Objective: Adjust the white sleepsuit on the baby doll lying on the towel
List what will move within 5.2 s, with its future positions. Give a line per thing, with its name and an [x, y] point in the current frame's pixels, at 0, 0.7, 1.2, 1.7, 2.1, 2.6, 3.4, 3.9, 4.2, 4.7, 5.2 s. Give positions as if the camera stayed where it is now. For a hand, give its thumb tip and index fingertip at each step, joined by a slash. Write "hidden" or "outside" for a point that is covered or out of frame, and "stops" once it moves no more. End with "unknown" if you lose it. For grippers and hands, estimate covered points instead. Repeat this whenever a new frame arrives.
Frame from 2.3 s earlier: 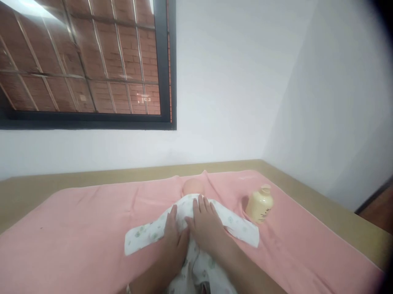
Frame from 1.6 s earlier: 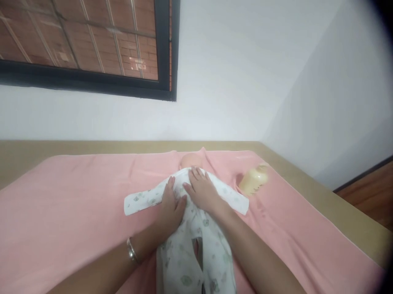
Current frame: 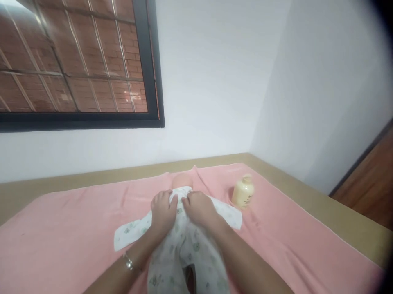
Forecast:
left hand: [175, 197]/[175, 194] [180, 197]/[178, 199] [179, 199]/[179, 200] [182, 199]/[179, 203] [182, 199]/[180, 202] [183, 199]/[179, 204] [183, 201]/[178, 207] [181, 201]/[180, 206] [182, 200]/[180, 206] [183, 197]/[182, 204] [183, 199]/[181, 202]

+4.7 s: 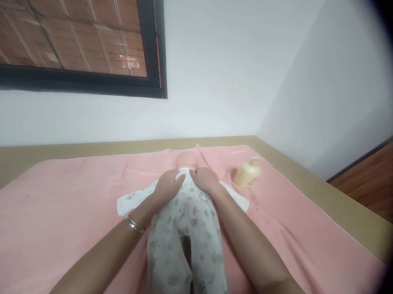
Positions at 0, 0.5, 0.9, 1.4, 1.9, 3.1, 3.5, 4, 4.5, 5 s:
right hand: [191, 169]/[195, 177] [188, 172]/[193, 176] [187, 183]/[190, 185] [190, 192]/[191, 193] [189, 182]/[193, 187] [190, 171]/[194, 179] [190, 169]/[195, 179] [188, 171]/[194, 179] [189, 176]/[193, 180] [185, 187]/[186, 178]

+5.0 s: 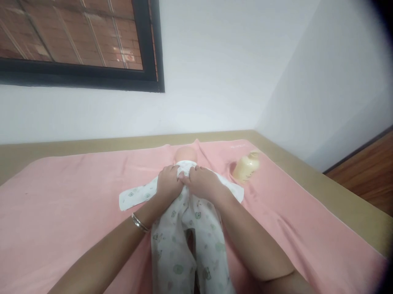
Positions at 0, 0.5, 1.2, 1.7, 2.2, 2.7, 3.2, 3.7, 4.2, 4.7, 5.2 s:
right hand: [185, 180]/[186, 172] [184, 178]/[184, 174] [188, 164]/[194, 172] [189, 165]/[194, 174] [187, 164]/[192, 173] [186, 163]/[191, 172] [186, 164]/[191, 172] [185, 164]/[191, 172] [186, 166]/[192, 173] [186, 169]/[192, 174] [186, 170]/[191, 174]

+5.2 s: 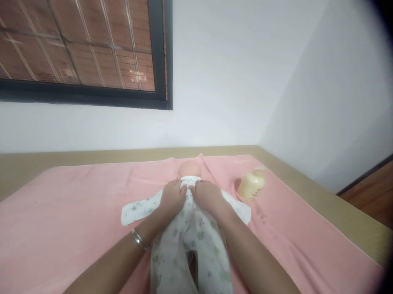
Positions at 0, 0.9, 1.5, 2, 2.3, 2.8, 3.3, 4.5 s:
left hand: [184, 185]/[183, 189] [185, 186]/[184, 189] [184, 185]/[183, 189] [182, 187]/[185, 189] [185, 185]/[185, 188] [186, 186]/[185, 187] [188, 183]/[185, 187] [189, 179]/[185, 183]
right hand: [191, 185]/[196, 189] [192, 184]/[196, 191] [193, 180]/[198, 189] [192, 182]/[197, 190] [193, 182]/[197, 190] [196, 178]/[200, 189] stops

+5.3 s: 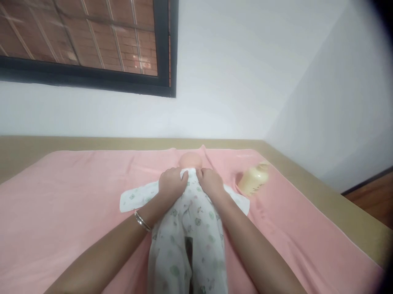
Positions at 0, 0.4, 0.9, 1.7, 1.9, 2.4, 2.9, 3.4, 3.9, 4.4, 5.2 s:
left hand: [186, 172]/[181, 178] [189, 178]/[186, 184] [188, 178]/[186, 184] [188, 178]/[186, 182] [188, 178]/[187, 181] [189, 178]/[188, 179] [189, 178]/[188, 180] stops
right hand: [199, 168]/[201, 177] [198, 170]/[199, 179] [195, 172]/[199, 181] [194, 175]/[196, 179] [194, 173]/[198, 179] [195, 172]/[199, 180] [196, 174]/[199, 181] [196, 175]/[199, 182] [198, 172]/[199, 181] [196, 174]/[198, 181] [193, 176]/[196, 178]

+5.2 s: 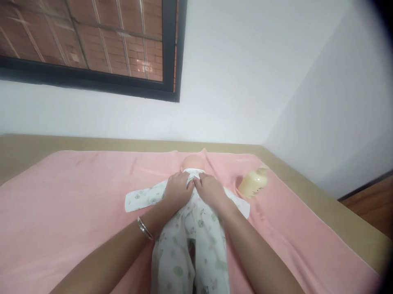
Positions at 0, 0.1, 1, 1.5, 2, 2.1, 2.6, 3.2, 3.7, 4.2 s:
right hand: [196, 178]/[198, 180] [196, 177]/[199, 181] [196, 177]/[200, 182] [195, 178]/[199, 182] [194, 175]/[197, 178] [193, 174]/[197, 178] [194, 171]/[198, 179] stops

